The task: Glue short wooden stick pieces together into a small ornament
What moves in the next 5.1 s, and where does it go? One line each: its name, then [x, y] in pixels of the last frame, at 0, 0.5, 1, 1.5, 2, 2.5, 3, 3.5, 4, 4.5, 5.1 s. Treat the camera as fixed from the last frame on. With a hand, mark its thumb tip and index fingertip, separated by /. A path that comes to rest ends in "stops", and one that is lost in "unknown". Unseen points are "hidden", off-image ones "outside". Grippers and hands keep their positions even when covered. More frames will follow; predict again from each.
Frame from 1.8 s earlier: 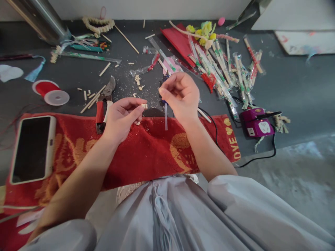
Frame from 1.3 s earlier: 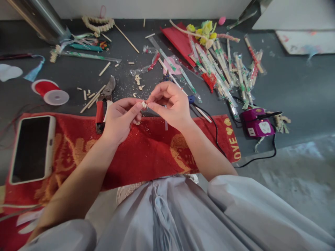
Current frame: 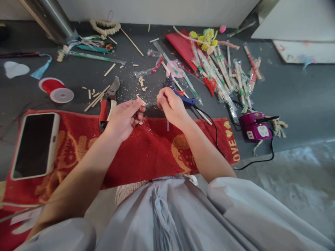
small wooden stick ornament: [143, 102] [144, 104] [147, 105] [150, 107] [149, 108] [150, 107] [149, 107] [131, 94] [128, 92] [130, 94] [132, 95]
blue hot glue gun: [175, 93] [175, 93] [175, 93] [175, 93] [175, 93] [175, 93] [175, 93] [175, 93] [170, 94] [171, 94] [178, 77]
left hand: [142, 97]/[141, 109] [142, 99]/[142, 108] [145, 100]/[143, 111] [150, 102]/[146, 113] [150, 105]/[146, 112] [150, 106]/[147, 111] [149, 107]/[145, 112] [132, 95]/[130, 100] [129, 92]/[127, 97] [131, 96]/[131, 98] [131, 97]/[131, 99]
right hand: [157, 94]/[160, 102] [157, 94]/[162, 104] [151, 107]/[148, 104] [148, 109]/[148, 106] [148, 110]/[147, 106] [148, 108]/[148, 107] [148, 109]/[148, 106] [163, 90]/[168, 98] [175, 98]/[179, 92] [176, 103]/[177, 93] [177, 86]/[176, 83]

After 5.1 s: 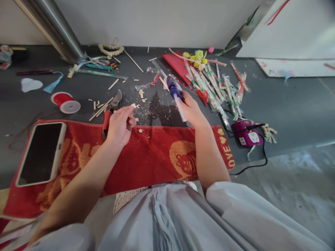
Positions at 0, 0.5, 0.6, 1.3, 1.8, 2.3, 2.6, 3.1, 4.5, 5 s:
small wooden stick ornament: [134, 106] [133, 106] [133, 105] [134, 105] [134, 105] [135, 105] [132, 104] [128, 104] [126, 103] [137, 107]
blue hot glue gun: [174, 91] [168, 93] [164, 95] [163, 98] [163, 98] [164, 97] [172, 91] [168, 103] [164, 97] [164, 97]
left hand: [133, 108]/[133, 110] [133, 107]/[134, 109] [132, 107]/[134, 109] [133, 108]/[135, 110] [133, 108]/[134, 111] [134, 108]/[134, 111] [131, 106]/[132, 107] [129, 105]/[129, 106] [126, 104]/[127, 107] [138, 106]/[136, 109]
right hand: [173, 98]/[173, 95] [168, 97]/[164, 110] [166, 100]/[163, 114] [165, 103]/[167, 119] [166, 103]/[168, 119] [167, 103]/[167, 118] [170, 98]/[169, 104] [178, 109]/[176, 99] [143, 110]/[142, 111] [144, 116]/[151, 110]

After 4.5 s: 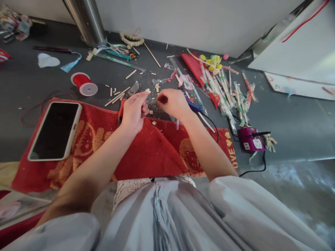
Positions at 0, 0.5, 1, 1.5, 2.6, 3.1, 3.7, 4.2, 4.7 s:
small wooden stick ornament: [148, 91] [159, 97] [164, 99] [163, 99] [164, 100] [165, 104] [165, 105] [165, 105] [165, 103]
left hand: [147, 93]/[148, 95] [162, 96]/[157, 99] [164, 100]/[160, 101] [166, 98]/[160, 101] [165, 99]/[159, 101] [164, 103]/[162, 108] [165, 104]/[161, 109] [164, 106]/[162, 108] [165, 105]/[162, 104]
right hand: [159, 102]/[158, 103] [166, 106]/[171, 103] [167, 105]/[172, 102] [168, 105]/[173, 102] [166, 106]/[167, 106] stops

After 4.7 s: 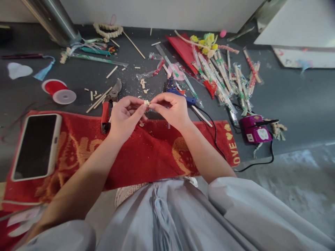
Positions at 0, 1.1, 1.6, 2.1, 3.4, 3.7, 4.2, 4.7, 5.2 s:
left hand: [147, 106]/[144, 105] [148, 109]/[147, 105] [147, 103]/[145, 105] [148, 100]/[143, 112] [147, 104]/[143, 113] [149, 103]/[143, 109] [149, 110]/[148, 106] [149, 111]/[150, 110] [149, 110]/[148, 108]

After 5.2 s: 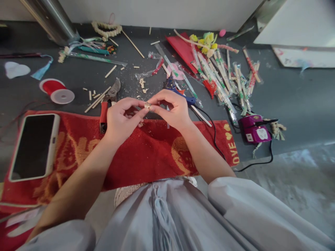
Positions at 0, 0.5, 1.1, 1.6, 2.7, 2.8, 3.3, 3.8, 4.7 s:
right hand: [147, 107]/[147, 104] [147, 109]/[147, 109] [147, 109]/[146, 107] [147, 109]/[148, 107] [149, 105]/[152, 108] [148, 106]/[150, 109] [149, 105]/[150, 107] [149, 106]/[149, 109] [152, 106]/[151, 112]

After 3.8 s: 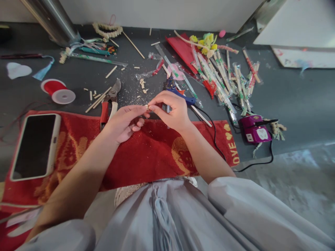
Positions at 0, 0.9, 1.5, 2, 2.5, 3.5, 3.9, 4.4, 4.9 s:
small wooden stick ornament: [147, 107] [148, 109] [145, 108] [143, 108] [145, 105] [137, 101] [127, 97] [120, 96] [122, 96]
left hand: [149, 109]/[147, 112] [150, 107]/[147, 114] [145, 106]/[145, 111] [143, 106]/[144, 111] [144, 105]/[144, 109] [135, 102]/[138, 104] [124, 97]/[127, 101] [123, 92]/[121, 99] [124, 93]/[123, 99]
right hand: [149, 106]/[149, 109] [152, 106]/[151, 112] [167, 92]/[162, 98] [156, 96]/[157, 106] [146, 106]/[149, 109] [164, 89]/[166, 98] [163, 89]/[167, 99] [161, 94]/[159, 95] [161, 94]/[157, 95]

